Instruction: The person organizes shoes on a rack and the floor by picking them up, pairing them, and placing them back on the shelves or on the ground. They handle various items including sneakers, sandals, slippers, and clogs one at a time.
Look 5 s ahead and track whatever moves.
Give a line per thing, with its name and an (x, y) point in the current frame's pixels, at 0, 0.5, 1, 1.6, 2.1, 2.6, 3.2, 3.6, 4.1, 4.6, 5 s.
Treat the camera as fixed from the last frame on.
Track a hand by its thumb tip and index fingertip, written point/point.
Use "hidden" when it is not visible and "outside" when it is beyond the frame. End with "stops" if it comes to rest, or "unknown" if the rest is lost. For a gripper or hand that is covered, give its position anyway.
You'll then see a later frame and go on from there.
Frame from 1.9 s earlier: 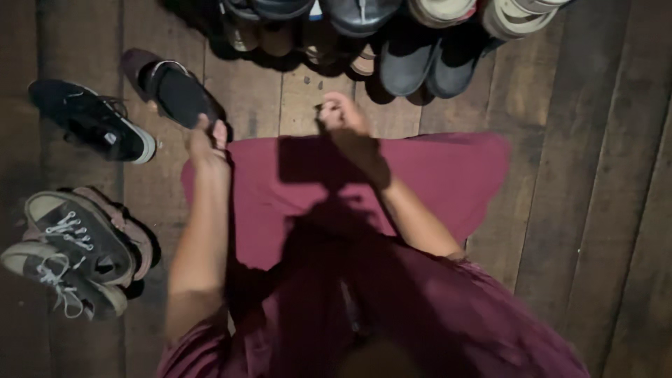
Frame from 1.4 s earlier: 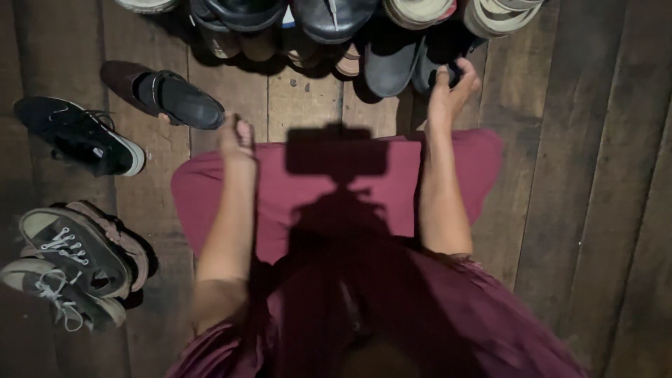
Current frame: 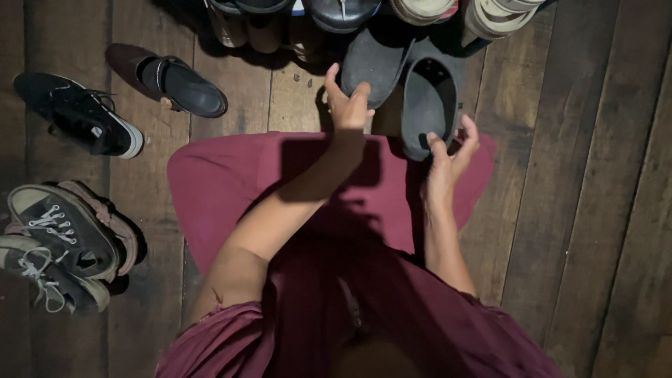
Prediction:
dark gray clog: (375, 61) (350, 84) (216, 121) (101, 98) (95, 90) (94, 98) stops
dark gray clog: (433, 94) (422, 94) (271, 129) (143, 77) (146, 54) stops
light gray slip-on shoe: (229, 28) (229, 28) (229, 28) (229, 28) (229, 28) (219, 26) (207, 23) (199, 32) (205, 60) (216, 87) (214, 72)
light gray slip-on shoe: (264, 35) (264, 35) (264, 35) (264, 35) (264, 35) (259, 35) (254, 34) (249, 47) (250, 75) (258, 123) (252, 112)
beige two-strap slide sandal: (306, 42) (306, 42) (306, 42) (306, 42) (306, 42) (298, 37) (302, 41) (307, 46) (318, 82) (346, 123) (358, 121)
left hand: (365, 84)/(336, 63) (326, 137)/(313, 109) (223, 176)/(196, 155) (140, 118)/(122, 132) (142, 114)/(111, 119) (248, 53)/(237, 39) (237, 44)/(226, 15) (236, 70)/(232, 58) (231, 122)/(227, 113) (240, 149)/(236, 138) (226, 125)/(226, 114)
right hand: (432, 136)/(462, 115) (423, 144)/(452, 121) (323, 167)/(339, 134) (202, 98)/(203, 71) (271, 73)/(278, 66) (305, 34)/(308, 29) (311, 36)/(311, 32) (319, 59)/(324, 58) (351, 110)/(354, 100) (392, 119)/(388, 110) (399, 112)/(400, 96)

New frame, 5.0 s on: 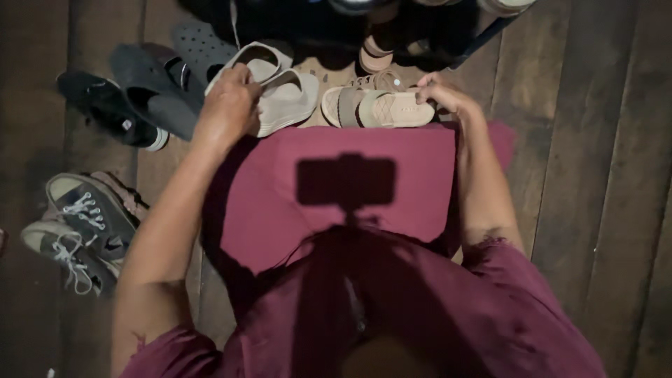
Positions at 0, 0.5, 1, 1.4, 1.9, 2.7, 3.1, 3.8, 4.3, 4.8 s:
light gray slip-on shoe: (250, 68) (249, 69) (233, 76) stops
light gray slip-on shoe: (281, 103) (283, 103) (258, 106) stops
beige two-strap slide sandal: hidden hidden hidden hidden hidden hidden hidden hidden (352, 36) (317, 84)
dark cross-strap sandal: hidden hidden hidden (402, 47) (395, 50) (312, 121) (302, 126) (320, 113) stops
dark cross-strap sandal: hidden hidden (437, 42) (442, 48) (451, 55) (377, 98) (351, 96) (359, 95) stops
stacked brown sandals: (376, 53) (376, 53) (376, 53) (376, 53) (376, 53) hidden hidden (367, 57) (387, 61) (408, 61)
left hand: (257, 107)/(257, 97) (257, 107)/(253, 92) (388, 71)/(384, 65) (409, 41)/(404, 55) (402, 51)/(386, 55) (284, 136)/(288, 142) (259, 142)/(255, 159) (348, 19)/(345, 19) (344, 19)/(342, 19) (305, 116)/(298, 103)
right hand: (418, 99)/(420, 85) (435, 72)/(436, 63) (464, 39)/(452, 43) (458, 47)/(441, 53) (465, 68)/(455, 64) (439, 108)/(419, 94) (398, 107)/(387, 104) (384, 52)/(391, 44) (408, 51)/(404, 52) (427, 57)/(423, 57)

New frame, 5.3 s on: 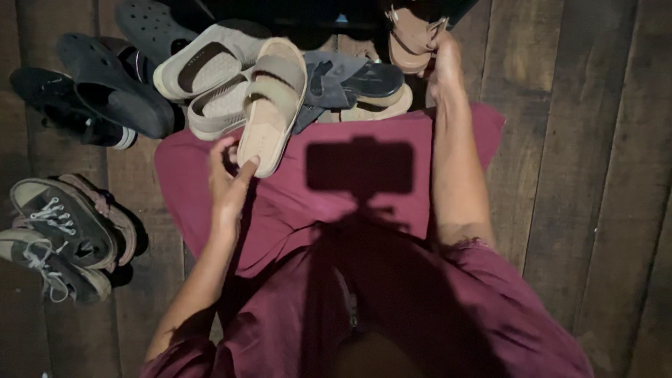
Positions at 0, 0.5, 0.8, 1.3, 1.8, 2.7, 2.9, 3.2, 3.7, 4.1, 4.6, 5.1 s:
beige two-strap slide sandal: (272, 107) (286, 104) stops
dark cross-strap sandal: (346, 80) (346, 80) (346, 80) (348, 85) (342, 106) (368, 111) stops
stacked brown sandals: (413, 37) (425, 29) (427, 36) (430, 43) (426, 45) (372, 38) (371, 39) (367, 34) (358, 31) (379, 45) (397, 55) (403, 49)
brown fisherman sandal: (357, 49) (357, 49) (357, 49) (357, 49) (357, 49) (390, 84) (389, 83) (391, 79) (410, 67) (475, 84) (490, 77) (453, 56)
left hand: (254, 159)/(231, 138) (380, 67)/(373, 45) (406, 35)/(394, 18) (393, 72)/(374, 88) (380, 74)/(379, 67) (367, 56)/(362, 40) (366, 58)/(362, 40) (362, 54)/(357, 39) (354, 54)/(354, 40) (373, 61)/(369, 42) (403, 41)/(399, 47) (390, 56)/(387, 48)
right hand: (436, 36)/(427, 37) (446, 31)/(435, 32) (450, 32)/(439, 27) (456, 40)/(448, 24) (452, 41)/(445, 33) (402, 84)/(407, 70) (398, 87)/(406, 74) (399, 85)/(406, 73) (430, 73)/(437, 59) (515, 99)/(521, 85) (529, 106)/(536, 94) (489, 66)/(490, 59)

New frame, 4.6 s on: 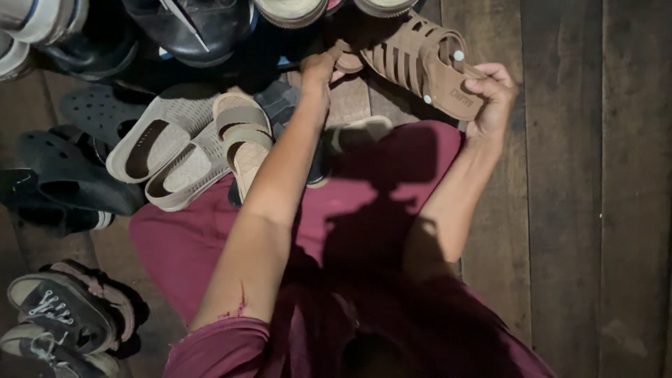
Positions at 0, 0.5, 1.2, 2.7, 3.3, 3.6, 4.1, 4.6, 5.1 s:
beige two-strap slide sandal: (245, 142) (245, 142) (245, 142) (245, 142) (245, 142) (245, 142) (245, 142) (241, 122) (235, 123)
dark cross-strap sandal: (313, 142) (313, 142) (313, 142) (313, 142) (313, 142) (313, 142) (313, 142) (272, 117) (269, 109)
stacked brown sandals: (342, 59) (343, 53) (345, 42) (375, 26) (376, 20) (383, 27) hidden hidden hidden
brown fisherman sandal: (422, 65) (374, 55) (302, 52) (313, 30) (321, 28) (327, 35) hidden hidden hidden
left hand: (342, 45)/(342, 51) (324, 66)/(325, 57) (290, 62)/(281, 48) (309, 44)/(299, 20) (317, 16)/(312, 17) (312, 34)/(309, 26) (229, 98)/(226, 80) (269, 167)/(260, 142) (256, 168)/(239, 139)
right hand: (474, 84)/(479, 70) (416, 55)/(417, 48) (364, 36)/(369, 38) (390, 38)/(390, 21) (397, 36)/(403, 20) (402, 30)/(404, 19) (371, 36)/(368, 32) (307, 107)/(314, 73) (311, 90)/(312, 58)

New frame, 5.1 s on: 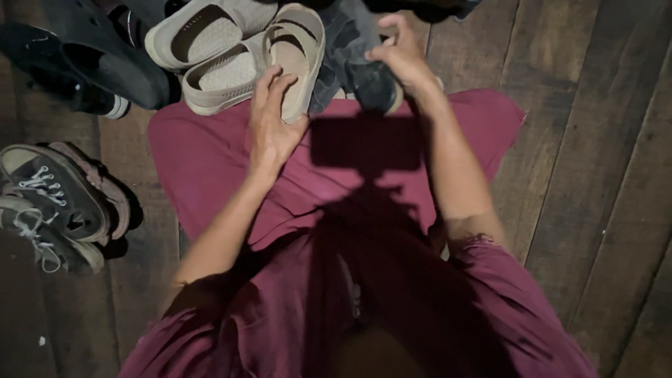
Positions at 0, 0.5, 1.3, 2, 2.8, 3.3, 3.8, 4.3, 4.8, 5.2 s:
beige two-strap slide sandal: (294, 63) (299, 69) (301, 57) (312, 76) stops
dark cross-strap sandal: (327, 79) (327, 79) (358, 59) (301, 7) outside outside outside outside hidden hidden
dark cross-strap sandal: (362, 58) (390, 39) (412, 34) (408, 7) outside outside outside outside hidden hidden
left hand: (299, 118)/(295, 82) (332, 125)/(333, 108) (336, 76)/(344, 58) outside outside outside outside outside outside outside
right hand: (371, 56)/(381, 22) (411, 22)/(415, 6) (427, 17)/(425, 1) (433, 5)/outside outside outside outside outside outside outside

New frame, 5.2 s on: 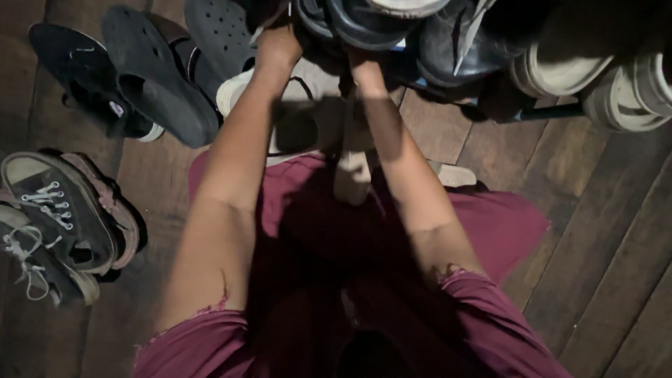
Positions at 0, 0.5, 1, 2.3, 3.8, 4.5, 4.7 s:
light gray slip-on shoe: (252, 89) (252, 89) (268, 87) (291, 117) (291, 117) (295, 95) (299, 92)
light gray slip-on shoe: (297, 128) (297, 128) (297, 128) (297, 128) (297, 128) (312, 133) (317, 130)
beige two-strap slide sandal: (355, 145) (355, 145) (364, 135) (442, 129) (442, 124) (450, 134) (450, 134)
left hand: (296, 30)/(294, 11) (292, 110)/(285, 81) (278, 130)/(283, 112) (367, 173)/(366, 168) (350, 158)/(359, 140) (271, 112)/(242, 97) (274, 109)/(244, 97)
right hand: (344, 31)/(344, 34) (392, 104)/(398, 91) (383, 145)/(392, 131) (469, 124)/(467, 111) (459, 142)/(454, 135) (325, 145)/(326, 135) (323, 139)/(316, 135)

